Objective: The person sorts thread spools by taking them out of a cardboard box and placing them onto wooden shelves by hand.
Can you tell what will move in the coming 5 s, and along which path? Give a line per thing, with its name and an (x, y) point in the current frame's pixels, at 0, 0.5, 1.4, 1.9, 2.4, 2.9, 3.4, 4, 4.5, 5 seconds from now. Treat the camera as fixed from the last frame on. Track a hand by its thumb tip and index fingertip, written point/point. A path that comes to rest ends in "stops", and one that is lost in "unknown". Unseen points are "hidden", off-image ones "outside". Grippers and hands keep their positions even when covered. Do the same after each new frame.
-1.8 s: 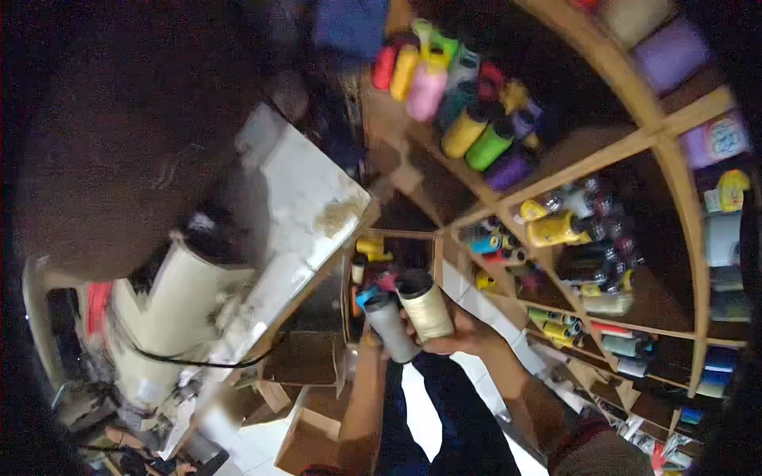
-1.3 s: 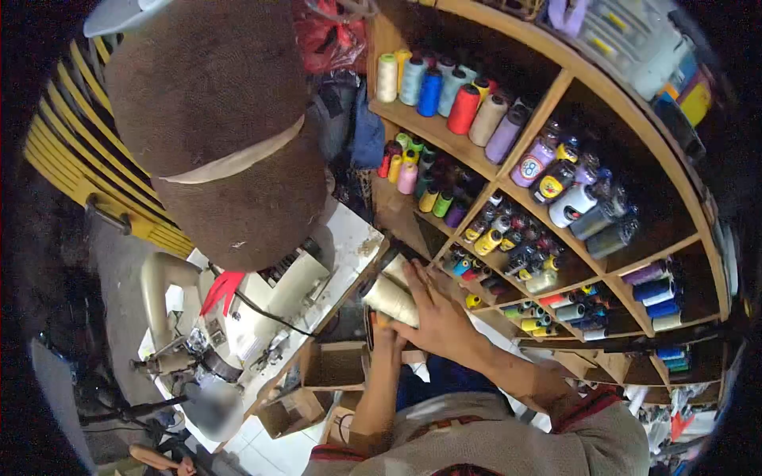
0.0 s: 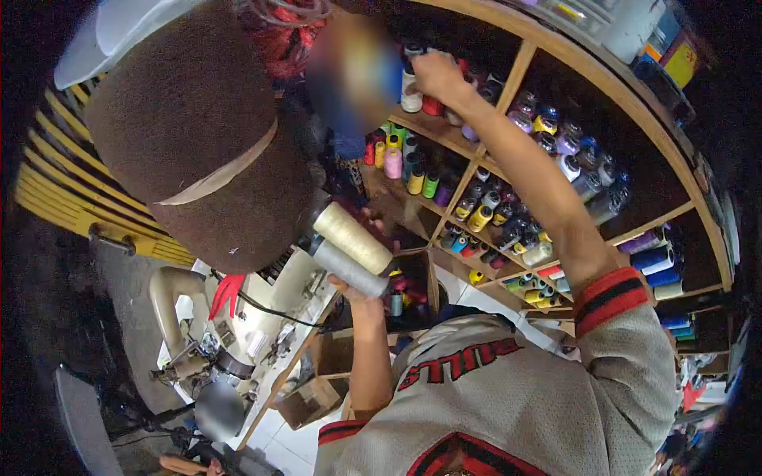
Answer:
cream thread spool: (354, 238) (357, 226) (419, 106) (371, 79) stops
light gray thread spool: (350, 270) (346, 255) (357, 286) (343, 292) (343, 293) (373, 250) (445, 117) (451, 116) (449, 123) (449, 123)
large maroon thread spool: hidden hidden (360, 257) (343, 263) (341, 265) (355, 220) (366, 246) (362, 255) (375, 243) (402, 140)
bright blue thread spool: hidden hidden (324, 267) (311, 278) (310, 280) (344, 256) (356, 271) (353, 280) (360, 268) (357, 266)
left hand: (322, 285)/(343, 215) (325, 257)/(356, 220) (342, 299)/(350, 249) (328, 306)/(336, 255) (329, 306)/(335, 258) (358, 265)/(352, 234) (375, 268)/(359, 242) (370, 274)/(354, 254) (382, 267)/(364, 248) (376, 261)/(353, 237)
right hand: (413, 88)/(420, 75) (416, 240)/(412, 207) (436, 97)/(446, 77) (360, 64)/(373, 55) (365, 67)/(381, 54) (388, 278)/(385, 233) (447, 116)/(448, 99) (458, 110)/(446, 87) (397, 225)/(386, 193) (412, 140)/(420, 108)

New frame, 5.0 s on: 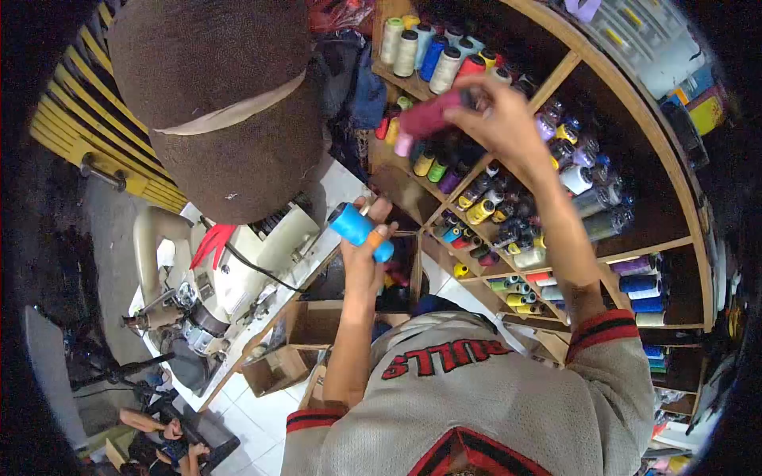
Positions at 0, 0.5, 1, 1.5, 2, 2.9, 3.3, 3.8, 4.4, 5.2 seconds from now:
large maroon thread spool: (436, 113) (458, 95) (460, 96) (460, 96) (460, 96) (460, 96) (460, 96) (460, 96) hidden hidden
bright blue thread spool: (361, 232) (364, 236) (376, 187) (418, 68) (417, 68) (419, 68) (419, 68) hidden hidden hidden
left hand: (385, 228)/(363, 201) (352, 232)/(363, 219) (368, 203)/(360, 175) (391, 224)/(360, 203) (368, 230)/(344, 209) (372, 273)/(369, 259) (374, 283)/(372, 267) (358, 297)/(353, 284) (357, 295)/(352, 284) (369, 285)/(367, 276)
right hand: (450, 113)/(461, 86) (459, 83)/(464, 63) (408, 192)/(399, 160) (419, 56)/(420, 38) (419, 56)/(426, 44) (469, 348)/(459, 341) (469, 364)/(458, 356) (456, 358)/(452, 355) (458, 363)/(452, 355) (488, 327)/(483, 328)

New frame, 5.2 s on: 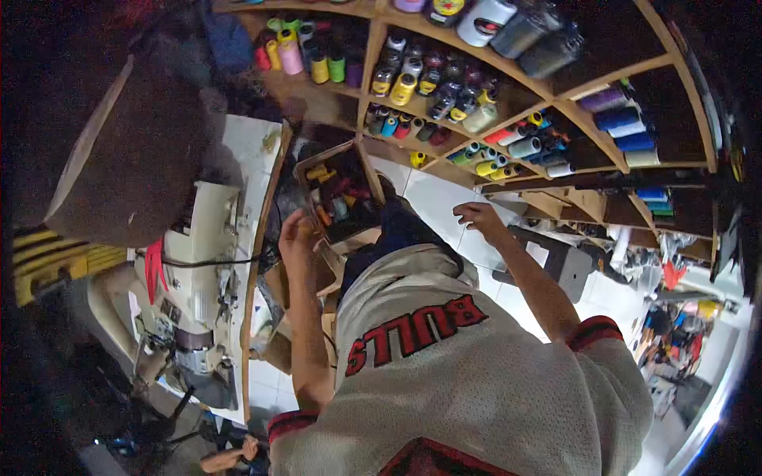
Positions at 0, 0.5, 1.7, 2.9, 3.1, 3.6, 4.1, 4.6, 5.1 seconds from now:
gray-green thread spool: (339, 207) (339, 207) (417, 108) (392, 105) stops
plum thread spool: hidden (358, 189) (358, 189) (363, 192) (365, 187) (393, 175) (322, 108) (314, 94) (307, 81)
left hand: (306, 220)/(302, 211) (324, 219)/(321, 214) (338, 195)/(329, 189) (358, 200)/(350, 191) (343, 166)/(331, 163) (348, 155)/(328, 157) (355, 159)/(340, 158) (338, 168)/(329, 164) (323, 170)/(314, 168)
right hand: (461, 208)/(456, 211) (389, 202)/(387, 201) (425, 119)/(428, 94) (354, 192)/(360, 182) (356, 186)/(362, 182) (382, 170)/(384, 169) (320, 107)/(326, 98) (313, 72)/(318, 69) (312, 71)/(316, 69)

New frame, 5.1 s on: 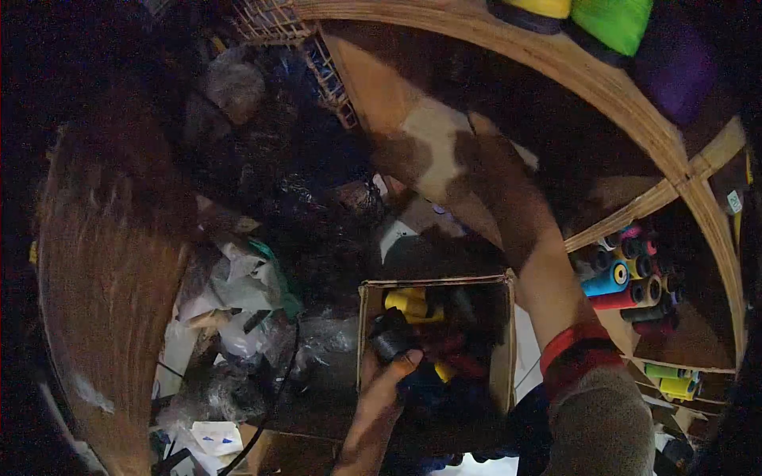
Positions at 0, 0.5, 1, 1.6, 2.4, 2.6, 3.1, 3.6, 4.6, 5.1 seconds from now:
plum thread spool: (443, 114) (435, 94) hidden hidden hidden hidden hidden hidden hidden hidden
black thread spool: (394, 344) (375, 346) (379, 335) (373, 329) hidden hidden hidden hidden hidden hidden
dark brown thread spool: (391, 322) (377, 326) (383, 318) (366, 321) (346, 323) (347, 323) (346, 320) (370, 323) hidden hidden
left hand: (415, 355)/(397, 328) (394, 356)/(380, 332) (396, 344)/(388, 328) (377, 322)/(344, 304) (374, 330)/(332, 301) (378, 330)/(338, 301) (375, 325)/(332, 302) (373, 322)/(337, 301) (384, 337)/(325, 296) (381, 329)/(327, 293)
right hand: (458, 94)/(466, 96) (451, 94)/(457, 98) (455, 93)/(459, 100) (379, 360)/(380, 313) (491, 82)/(485, 86) (490, 84)/(485, 88) (486, 86)/(485, 91) (389, 346)/(379, 308) (509, 97)/(514, 96) (505, 101)/(510, 98)

